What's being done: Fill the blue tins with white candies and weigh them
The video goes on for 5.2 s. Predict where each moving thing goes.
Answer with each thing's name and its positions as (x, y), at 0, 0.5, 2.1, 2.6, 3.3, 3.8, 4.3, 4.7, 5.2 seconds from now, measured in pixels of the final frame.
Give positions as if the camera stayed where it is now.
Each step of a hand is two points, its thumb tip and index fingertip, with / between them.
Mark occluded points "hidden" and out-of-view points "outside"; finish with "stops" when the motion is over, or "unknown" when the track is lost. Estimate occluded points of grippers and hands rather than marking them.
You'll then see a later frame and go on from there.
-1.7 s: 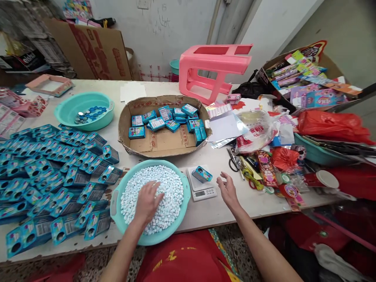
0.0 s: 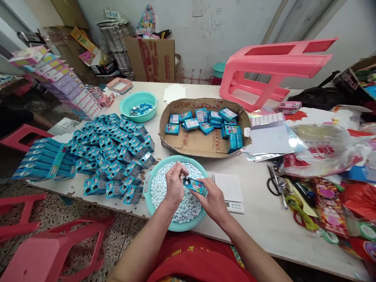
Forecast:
blue candy tin: (195, 186) (202, 179) (83, 180) stops
blue candy tin: (172, 129) (172, 129) (185, 132) (224, 176) (194, 196) (193, 192) (193, 190) (192, 187) (192, 186)
left hand: (181, 162)/(186, 173) (179, 171)/(181, 166) (167, 202)/(163, 186) (187, 188)/(189, 181) (182, 172)/(182, 174) (183, 168)/(181, 172) (180, 166)/(180, 168) (179, 164)/(180, 172) (181, 163)/(181, 168)
right hand: (193, 191)/(195, 182) (198, 185)/(201, 177) (186, 136)/(186, 133) (226, 171)/(223, 168) (189, 199)/(191, 191) (190, 196)/(191, 187) (189, 193)/(191, 185) (188, 192)/(189, 183) (187, 190)/(189, 182)

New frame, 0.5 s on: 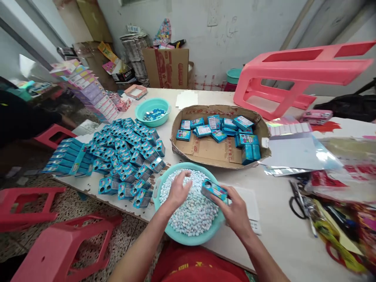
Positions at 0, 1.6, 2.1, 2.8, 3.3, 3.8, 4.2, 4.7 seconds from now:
blue candy tin: (214, 190) (98, 179) stops
blue candy tin: (183, 135) (197, 138) (239, 190) (205, 208) (205, 204) (205, 201) (204, 198) (204, 197)
left hand: (191, 180)/(192, 175) (176, 211)/(172, 194) (197, 197)/(199, 190) (194, 182)/(193, 184) (195, 178)/(193, 181) (192, 175)/(191, 177) (191, 173)/(192, 182) (193, 172)/(193, 178)
right hand: (211, 196)/(213, 188) (197, 143)/(197, 140) (241, 185)/(237, 181) (200, 211)/(202, 202) (200, 207)/(202, 198) (200, 205)/(202, 195) (199, 203)/(201, 194) (198, 201)/(200, 192)

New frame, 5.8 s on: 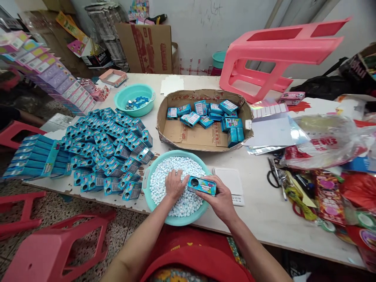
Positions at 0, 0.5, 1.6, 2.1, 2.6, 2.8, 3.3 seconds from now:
blue candy tin: (201, 186) (196, 187) hidden hidden (173, 195) (183, 188) (194, 188)
left hand: (187, 175)/(183, 172) (179, 166)/(179, 168) unknown

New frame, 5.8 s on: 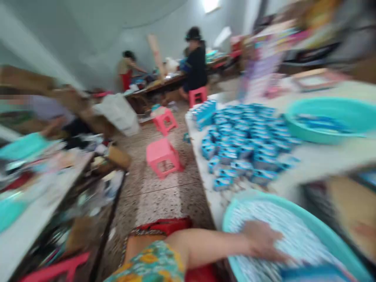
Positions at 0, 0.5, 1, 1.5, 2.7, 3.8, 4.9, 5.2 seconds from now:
blue candy tin: hidden outside outside outside (337, 281) outside outside outside
left hand: (304, 266)/(291, 253) (324, 245)/(313, 243) outside outside outside (329, 271)/(317, 263) outside outside

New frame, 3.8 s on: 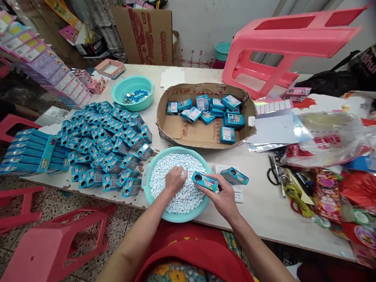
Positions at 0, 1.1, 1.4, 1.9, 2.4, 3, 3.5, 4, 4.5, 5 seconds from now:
blue candy tin: (234, 176) (234, 176) (234, 176) (234, 176) (234, 176) (240, 170) (144, 151) (128, 162) hidden hidden
blue candy tin: (205, 182) (194, 185) (193, 185) (192, 184) (201, 182) (268, 206) (233, 176) stops
blue candy tin: (227, 135) (227, 135) (227, 135) (227, 135) (227, 135) (227, 135) (227, 135) (228, 134) (223, 136) (203, 176)
left hand: (187, 171)/(185, 172) (182, 157)/(182, 165) (182, 157)/(182, 164) (183, 156)/(182, 165) (188, 159)/(185, 164) (242, 176)/(243, 169) (148, 155)/(138, 146) (143, 160)/(136, 156) (183, 171)/(175, 165) (182, 165)/(182, 168)
right hand: (201, 187)/(205, 177) (190, 188)/(191, 179) (190, 187)/(191, 178) (190, 187)/(191, 177) (199, 189)/(203, 178) (268, 208)/(274, 202) (242, 180)/(251, 173) (233, 127)/(238, 124) (218, 130)/(226, 124) (219, 174)/(207, 153)

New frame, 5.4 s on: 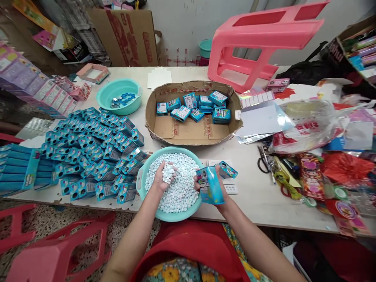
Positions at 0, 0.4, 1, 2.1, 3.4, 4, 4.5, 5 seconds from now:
blue candy tin: (210, 185) (188, 181) (185, 181) (186, 177) (184, 180) (185, 180) (185, 177) (180, 174)
right hand: (217, 166)/(196, 171) (184, 186)/(187, 177) (180, 187)/(181, 177) (182, 183)/(184, 172) (180, 187)/(182, 177) (181, 186)/(183, 177) (181, 184)/(183, 175) (175, 185)/(179, 173)

